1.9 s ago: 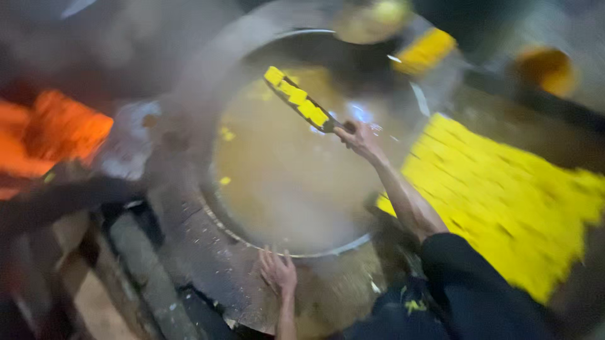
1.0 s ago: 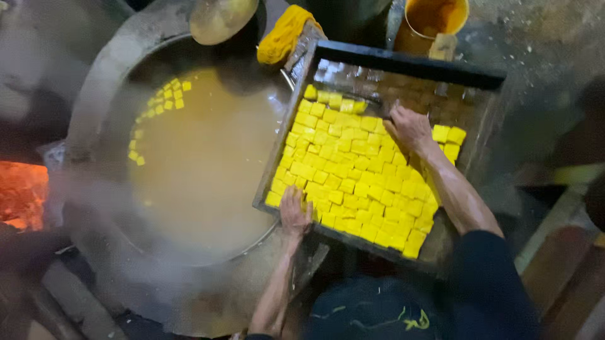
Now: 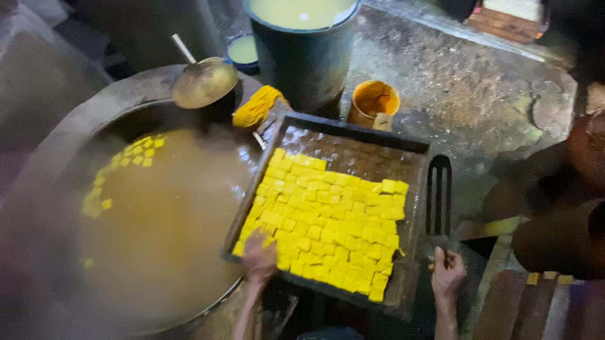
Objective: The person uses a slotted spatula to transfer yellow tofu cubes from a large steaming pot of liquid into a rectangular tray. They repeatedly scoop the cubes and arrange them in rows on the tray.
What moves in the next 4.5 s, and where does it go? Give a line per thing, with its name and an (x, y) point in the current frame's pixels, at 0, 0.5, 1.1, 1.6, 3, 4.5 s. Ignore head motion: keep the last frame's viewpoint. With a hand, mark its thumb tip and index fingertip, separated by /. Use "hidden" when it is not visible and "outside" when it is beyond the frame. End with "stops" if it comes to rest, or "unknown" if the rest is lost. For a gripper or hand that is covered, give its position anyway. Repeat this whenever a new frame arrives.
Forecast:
dark slotted spatula: (439, 206) (214, 216) (131, 273) (103, 245) (408, 202) (207, 236)
left hand: (273, 244)/(264, 233) (164, 331)/(144, 334) (146, 337)/outside (156, 337)/(141, 339) (319, 188)/(315, 176) (179, 315)/(168, 314)
right hand: (437, 250)/(439, 252) (249, 245)/(254, 250) (141, 278)/(153, 283) (113, 263)/(121, 269) (421, 240)/(427, 239) (236, 260)/(241, 261)

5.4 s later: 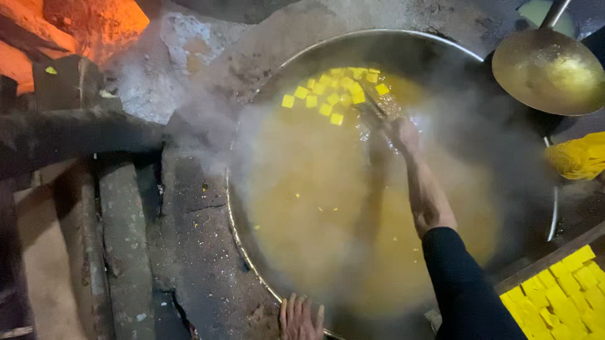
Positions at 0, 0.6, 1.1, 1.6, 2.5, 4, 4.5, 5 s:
dark slotted spatula: (375, 111) (375, 144) (385, 101) (359, 134) outside outside outside (344, 210)
scoop of yellow tofu cubes: hidden (372, 131) (374, 86) (354, 113) outside hidden hidden hidden
left hand: (321, 308)/(306, 296) (319, 303)/(306, 293) (318, 307)/(303, 298) (317, 289)/(305, 284) outside outside outside/(317, 324) (310, 320)/(289, 305)
right hand: (383, 122)/(390, 127) (383, 155)/(386, 161) (398, 123)/(406, 125) (382, 167)/(379, 178) outside outside outside (361, 226)/(370, 230)

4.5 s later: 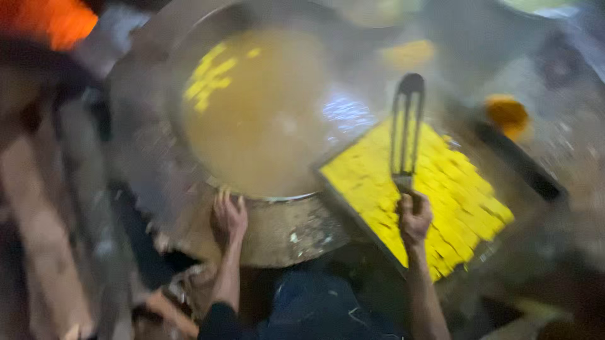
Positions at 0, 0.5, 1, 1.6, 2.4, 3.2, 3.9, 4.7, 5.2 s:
dark slotted spatula: (406, 140) (258, 124) (229, 88) (344, 104) (534, 266) outside outside outside (505, 260)
scoop of yellow tofu cubes: hidden hidden (213, 70) (337, 73) (497, 227) hidden hidden hidden hidden
left hand: (241, 197)/(228, 187) (224, 189)/(209, 182) (225, 194)/(209, 185) (222, 187)/(210, 177) (412, 200)/(417, 188) (474, 217)/(490, 205) (481, 176)/(488, 171) (450, 239)/(462, 227) (254, 200)/(241, 192)
right hand: (405, 194)/(407, 191) (270, 132)/(280, 138) (238, 99)/(244, 105) (357, 134)/(359, 138) (532, 304)/(541, 314) outside outside outside (484, 303)/(481, 304)

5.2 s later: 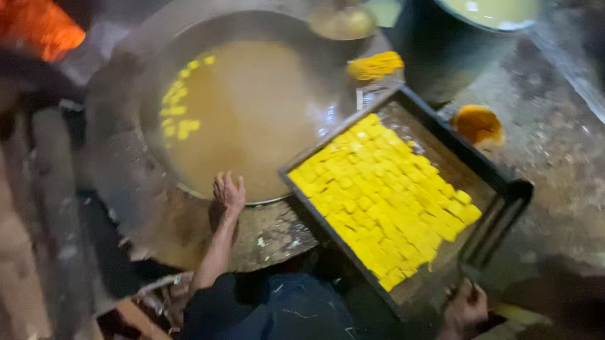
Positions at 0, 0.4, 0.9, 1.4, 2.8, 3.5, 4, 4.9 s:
dark slotted spatula: (492, 234) (294, 125) (235, 132) (210, 117) (209, 86) (335, 123) (451, 136) (439, 131)
scoop of yellow tofu cubes: hidden hidden (171, 100) (167, 108) (176, 67) (312, 91) (456, 109) hidden
left hand: (241, 177)/(229, 170) (215, 173)/(202, 162) (211, 173)/(201, 166) (212, 177)/(203, 171) (216, 177)/(209, 172) (266, 185)/(257, 171) (359, 207)/(356, 189) (365, 212)/(361, 195)
right hand: (469, 277)/(467, 279) (310, 170)/(311, 173) (251, 135)/(261, 140) (228, 117)/(234, 115) (224, 93)/(232, 99) (355, 149)/(361, 152) (464, 160)/(472, 163) (447, 170)/(455, 171)

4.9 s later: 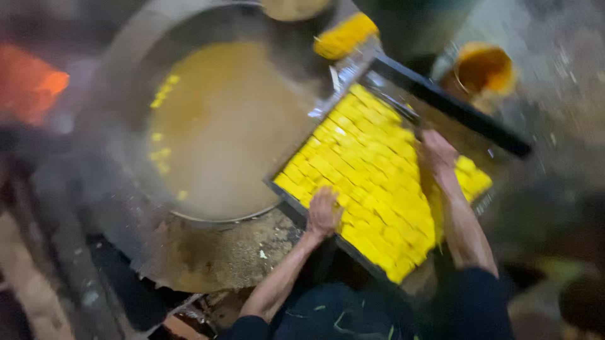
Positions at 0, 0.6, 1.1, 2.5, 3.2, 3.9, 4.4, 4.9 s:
dark slotted spatula: (397, 106) (246, 114) (195, 161) (362, 138) (445, 135) (437, 130) (430, 126) (442, 135)
scoop of yellow tofu cubes: hidden hidden (153, 157) (358, 108) (393, 114) hidden hidden hidden
left hand: (344, 208)/(336, 191) (204, 208)/(187, 204) (204, 205)/(192, 201) (203, 205)/(191, 196) (341, 147)/(338, 133) (365, 138)/(371, 121) (294, 184)/(291, 172) (235, 205)/(231, 197)
right hand: (416, 142)/(424, 141) (271, 143)/(275, 154) (208, 168)/(220, 168) (377, 175)/(387, 178) (460, 169)/(475, 171) (471, 161)/(480, 161) (463, 157)/(471, 154) (455, 167)/(469, 166)

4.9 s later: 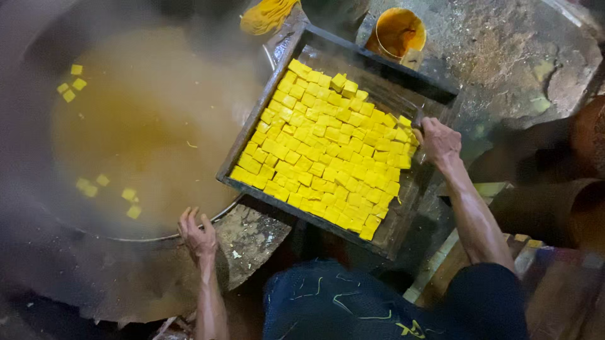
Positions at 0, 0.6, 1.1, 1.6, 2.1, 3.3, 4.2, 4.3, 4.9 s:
dark slotted spatula: (397, 102) (327, 68) (184, 194) (114, 185) (130, 124) (385, 130) (431, 122) (438, 126) (443, 125)
scoop of yellow tofu cubes: hidden hidden (120, 210) (61, 178) (95, 119) (374, 116) (395, 116) stops
left hand: (204, 216)/(197, 209) (179, 236)/(171, 230) (176, 243)/(163, 240) (168, 249)/(155, 244) (165, 249)/(151, 244) (169, 227)/(158, 222) (263, 214)/(254, 208) (262, 215)/(255, 209) (352, 171)/(348, 160)
right hand: (413, 130)/(425, 127) (354, 123)/(360, 121) (204, 199)/(213, 193) (129, 196)/(142, 196) (139, 136)/(152, 134) (405, 161)/(415, 161) (455, 152)/(467, 149) (463, 157)/(475, 153) (468, 155)/(478, 151)

